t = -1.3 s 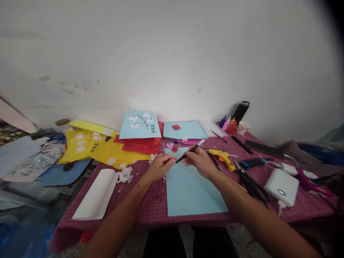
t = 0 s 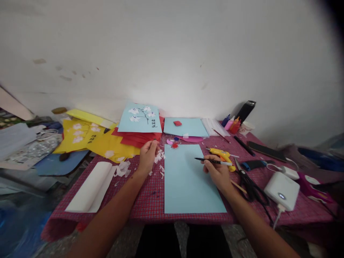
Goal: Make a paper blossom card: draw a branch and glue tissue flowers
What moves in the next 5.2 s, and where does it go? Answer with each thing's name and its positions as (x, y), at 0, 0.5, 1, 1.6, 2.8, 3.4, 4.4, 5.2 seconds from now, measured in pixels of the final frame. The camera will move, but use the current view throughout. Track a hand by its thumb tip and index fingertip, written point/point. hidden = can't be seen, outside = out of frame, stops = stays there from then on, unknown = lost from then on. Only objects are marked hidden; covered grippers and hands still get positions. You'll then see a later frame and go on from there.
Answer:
black brush pen with white end: (213, 161) (209, 163) (210, 163) (209, 165) (209, 165) (198, 158) (194, 155) (189, 154)
left hand: (156, 142)/(159, 145) (154, 141)/(157, 144) (149, 139)/(150, 142) (151, 140)/(151, 144) (150, 139)/(149, 144) (150, 139)/(149, 145) (155, 142)/(154, 141) (165, 146)/(165, 145)
right hand: (205, 160)/(204, 159) (202, 163)/(201, 161) (203, 163)/(202, 161) (202, 165)/(201, 162) (202, 165)/(201, 163) (192, 159)/(190, 156) (190, 155)/(188, 153) (185, 156)/(183, 153)

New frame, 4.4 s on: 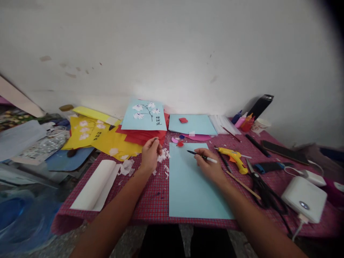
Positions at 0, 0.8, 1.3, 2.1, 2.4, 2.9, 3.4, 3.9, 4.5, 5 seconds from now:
black brush pen with white end: (202, 156) (197, 154) (193, 155) (205, 149) (201, 152) (192, 156) (198, 163) (221, 165) stops
black pen cap: hidden hidden hidden (175, 155) (176, 158) (183, 159) (203, 178) (228, 178) stops
left hand: (160, 141)/(159, 140) (170, 146)/(170, 145) (174, 150)/(174, 149) (179, 158)/(179, 156) (180, 161)/(182, 159) (181, 161)/(183, 164) (179, 155)/(180, 159) (182, 159)/(181, 164) stops
right hand: (197, 156)/(195, 153) (192, 156)/(189, 153) (189, 156)/(186, 154) (199, 149)/(197, 151) (198, 150)/(195, 153) (190, 154)/(188, 160) (195, 160)/(199, 167) (227, 158)/(228, 162) (234, 157)/(237, 155) (238, 158)/(239, 154)

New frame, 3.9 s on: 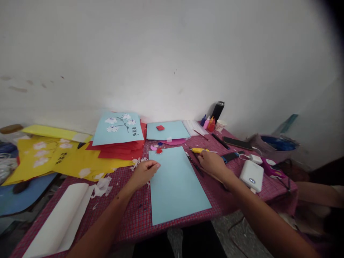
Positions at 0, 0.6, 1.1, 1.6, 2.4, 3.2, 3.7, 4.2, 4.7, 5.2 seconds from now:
black brush pen with grey end: (196, 159) (196, 159) (196, 159) (191, 153) (172, 155) (180, 150) (174, 154) (171, 157) (172, 157) (170, 167)
left hand: (160, 165)/(160, 170) (160, 166)/(160, 169) (160, 167)/(160, 170) (159, 166)/(160, 169) (163, 167)/(161, 175) (154, 159)/(153, 164) (161, 166)/(161, 168) (161, 168)/(161, 172) (162, 169)/(160, 175) (156, 160)/(156, 165)
right hand: (198, 156)/(200, 159) (203, 154)/(206, 152) (207, 154)/(208, 151) (196, 157)/(197, 157) (168, 158)/(168, 161) (179, 148)/(180, 152) (175, 153)/(174, 155) (168, 160)/(166, 162) (167, 160)/(166, 165) (170, 164)/(163, 164)

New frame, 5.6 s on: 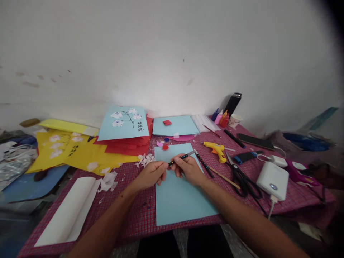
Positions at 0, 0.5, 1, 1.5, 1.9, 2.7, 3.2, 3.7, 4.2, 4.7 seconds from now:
black brush pen with grey end: (182, 158) (191, 149) (186, 152) (182, 155) (179, 159) (179, 159) (202, 158) (207, 164) (207, 164) (203, 163)
left hand: (168, 165)/(165, 176) (166, 165)/(163, 171) (167, 167)/(169, 164) (168, 167)/(171, 165) (168, 168)/(169, 174) (169, 171)/(166, 176) (169, 170)/(172, 168) (166, 165)/(168, 167) stops
right hand: (175, 158)/(172, 162) (187, 147)/(185, 153) (185, 148)/(182, 153) (181, 152)/(178, 157) (174, 160)/(173, 164) (172, 161)/(173, 166) (201, 160)/(207, 164) (238, 142)/(240, 141) (240, 144)/(240, 146) (206, 164)/(208, 167)

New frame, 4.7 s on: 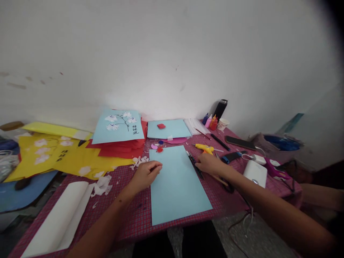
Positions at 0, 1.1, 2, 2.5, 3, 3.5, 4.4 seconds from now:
black brush pen with grey end: (195, 163) (188, 160) (173, 154) (185, 148) (179, 155) (171, 157) (180, 162)
left hand: (160, 167)/(162, 168) (161, 169)/(164, 169) (164, 167)/(162, 174) (154, 159)/(152, 166) (152, 158)/(151, 164) (153, 159)/(153, 166) (154, 161)/(153, 167)
right hand: (197, 164)/(199, 167) (188, 158)/(190, 160) (166, 158)/(168, 166) (181, 147)/(182, 151) (177, 157)/(177, 156) (171, 159)/(170, 158) (181, 164)/(180, 165)

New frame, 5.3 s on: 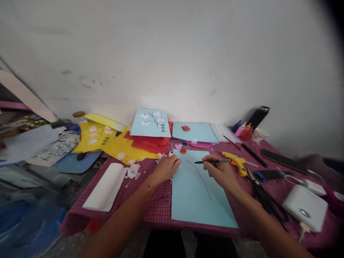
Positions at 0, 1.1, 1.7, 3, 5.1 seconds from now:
black brush pen with grey end: (213, 161) (204, 161) (201, 163) (223, 159) (212, 149)
left hand: (181, 161)/(177, 165) (181, 163)/(183, 163) (184, 166)/(185, 165) (179, 167)/(180, 168) outside
right hand: (206, 164)/(204, 163) (201, 160)/(199, 160) (197, 162)/(195, 162) (216, 159)/(214, 160) (207, 165)/(203, 162)

